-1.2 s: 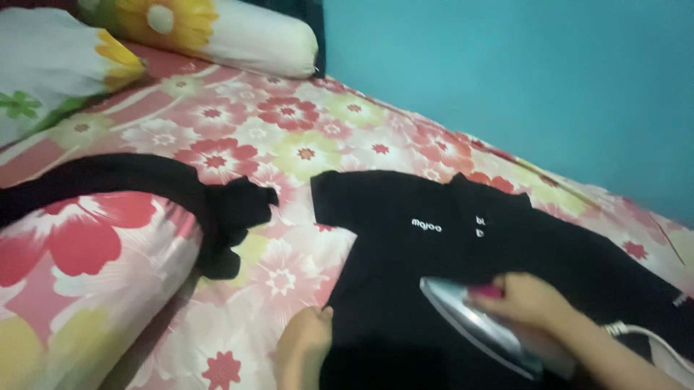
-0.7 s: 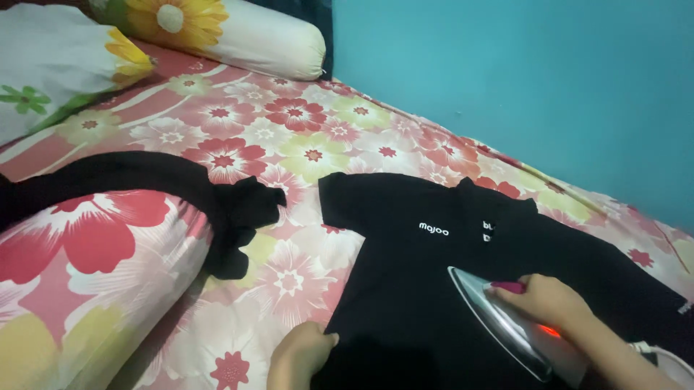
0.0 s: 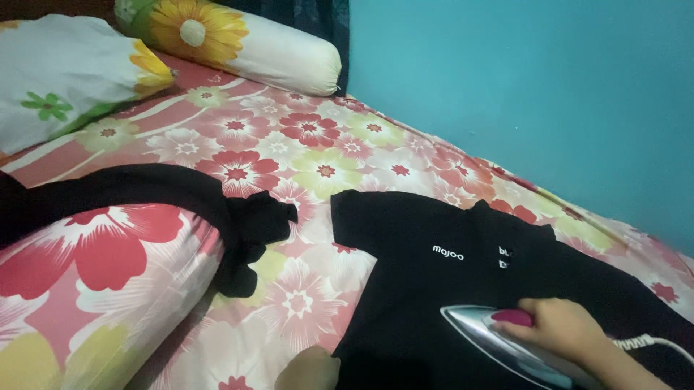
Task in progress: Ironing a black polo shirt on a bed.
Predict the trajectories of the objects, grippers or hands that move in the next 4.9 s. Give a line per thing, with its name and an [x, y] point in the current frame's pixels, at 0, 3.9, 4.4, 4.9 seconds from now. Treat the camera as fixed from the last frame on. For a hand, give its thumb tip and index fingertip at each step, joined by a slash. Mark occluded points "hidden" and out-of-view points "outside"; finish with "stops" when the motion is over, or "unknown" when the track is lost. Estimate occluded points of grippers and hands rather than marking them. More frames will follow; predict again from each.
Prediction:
silver and magenta clothes iron: [512, 344] [422, 241] [431, 248] [432, 241]
right hand: [497, 322]/[528, 328] [410, 226]/[425, 214] [417, 220]/[441, 222] [420, 222]/[440, 221]

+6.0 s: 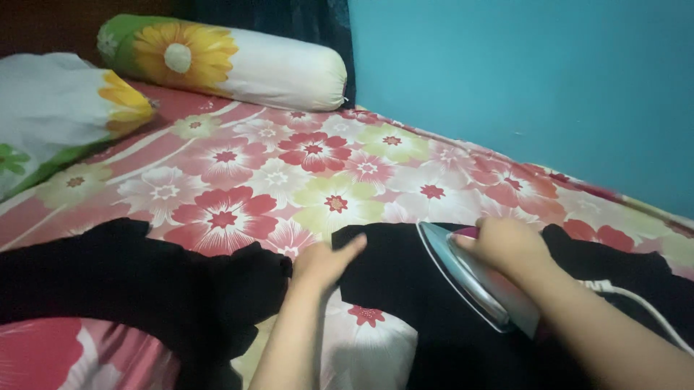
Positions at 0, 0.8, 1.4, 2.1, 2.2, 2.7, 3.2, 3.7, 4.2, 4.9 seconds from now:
silver and magenta clothes iron: [477, 275] [442, 272] [399, 263] [456, 300] [482, 316] [511, 312] [510, 279] [541, 327] [527, 336] [525, 323]
left hand: [359, 244]/[332, 259] [332, 273]/[327, 286] [309, 280]/[310, 286] [342, 297]/[342, 272] [350, 301]/[348, 271] [352, 299]/[338, 269] [350, 293]/[350, 271] [355, 293]/[356, 269] [355, 294]/[355, 269] [348, 302]/[353, 272]
right hand: [455, 241]/[486, 241] [418, 256]/[440, 242] [377, 251]/[399, 233] [427, 266]/[463, 268] [454, 272]/[493, 278] [485, 262]/[523, 267] [493, 225]/[514, 235] [521, 266]/[546, 281] [512, 275]/[541, 292] [549, 227]/[546, 228]

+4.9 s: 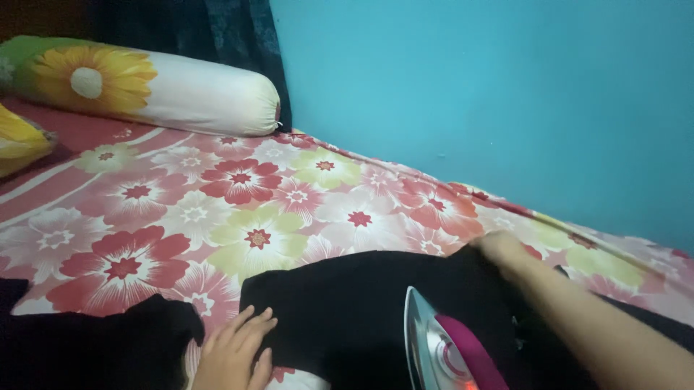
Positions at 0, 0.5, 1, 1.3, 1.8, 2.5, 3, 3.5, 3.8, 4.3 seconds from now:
silver and magenta clothes iron: [449, 349] [449, 349] [454, 350] [474, 315] [472, 355] [464, 357] [453, 330] [448, 342] [458, 389] outside
left hand: [265, 354]/[271, 319] [265, 355]/[268, 321] [265, 350]/[263, 316] [262, 345]/[260, 313] stops
right hand: [472, 250]/[470, 251] [480, 245]/[503, 245] [433, 312]/[464, 323] [461, 281]/[463, 273] [460, 326]/[463, 318] [430, 301]/[464, 317] [455, 308]/[419, 280] [415, 292]/[445, 315] [437, 372]/[473, 373] [476, 377]/[508, 370]

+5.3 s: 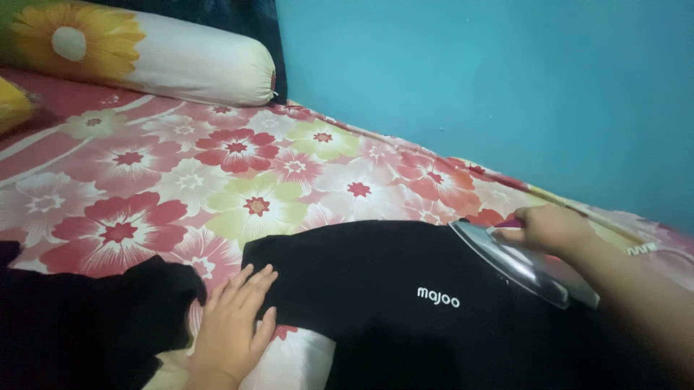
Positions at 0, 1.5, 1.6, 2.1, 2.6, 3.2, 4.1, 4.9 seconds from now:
silver and magenta clothes iron: [520, 263] [553, 272] [561, 275] [568, 279] [599, 289] [592, 296] [617, 312] outside
right hand: [495, 239]/[515, 233] [527, 236]/[555, 236] [529, 240]/[556, 240] [542, 245]/[571, 247] [572, 246]/[606, 259] [563, 260]/[595, 260] [586, 266]/[624, 288] [617, 383]/[645, 389]

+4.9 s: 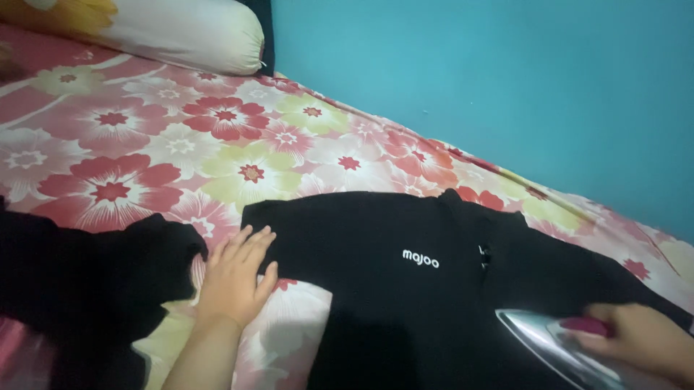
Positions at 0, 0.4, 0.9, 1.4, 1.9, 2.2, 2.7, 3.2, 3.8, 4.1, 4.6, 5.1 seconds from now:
silver and magenta clothes iron: [569, 349] outside outside outside outside outside outside outside [477, 388] outside outside outside
left hand: [273, 266]/[271, 234] [275, 276]/[272, 241] [266, 323]/[247, 293] [270, 372]/[254, 321] outside/[182, 372] outside/[181, 380] outside/[181, 382] outside outside outside outside outside
right hand: [571, 332]/[592, 338] [575, 382]/[596, 376] [546, 385]/[565, 374] outside/[518, 376] outside [474, 389]/[497, 377] outside outside [448, 348]/[479, 341] outside [412, 389]/[451, 365] outside/[447, 389]

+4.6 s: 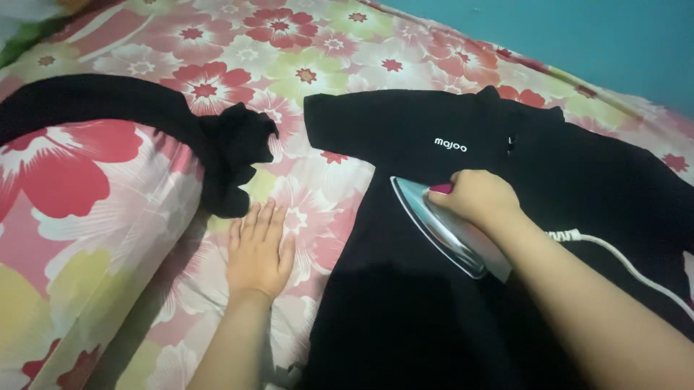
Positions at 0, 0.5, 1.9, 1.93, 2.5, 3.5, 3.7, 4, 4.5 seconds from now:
silver and magenta clothes iron: [447, 226] [441, 231] [445, 224] [445, 226] [537, 258] [617, 251] [649, 219] [655, 204] [611, 228]
left hand: [290, 239]/[281, 207] [289, 240]/[280, 208] [287, 242]/[277, 207] [287, 242]/[278, 207] [289, 240]/[280, 208] [283, 242]/[277, 217] [271, 234]/[273, 217] [273, 248]/[275, 238] [355, 209]/[352, 198]
right hand: [427, 199]/[457, 193] [419, 211]/[450, 201] [422, 203]/[447, 198] [423, 203]/[448, 198] [514, 230]/[543, 239] [611, 219]/[643, 230] [640, 176]/[670, 199] [652, 158]/[676, 172] [598, 184]/[623, 207]

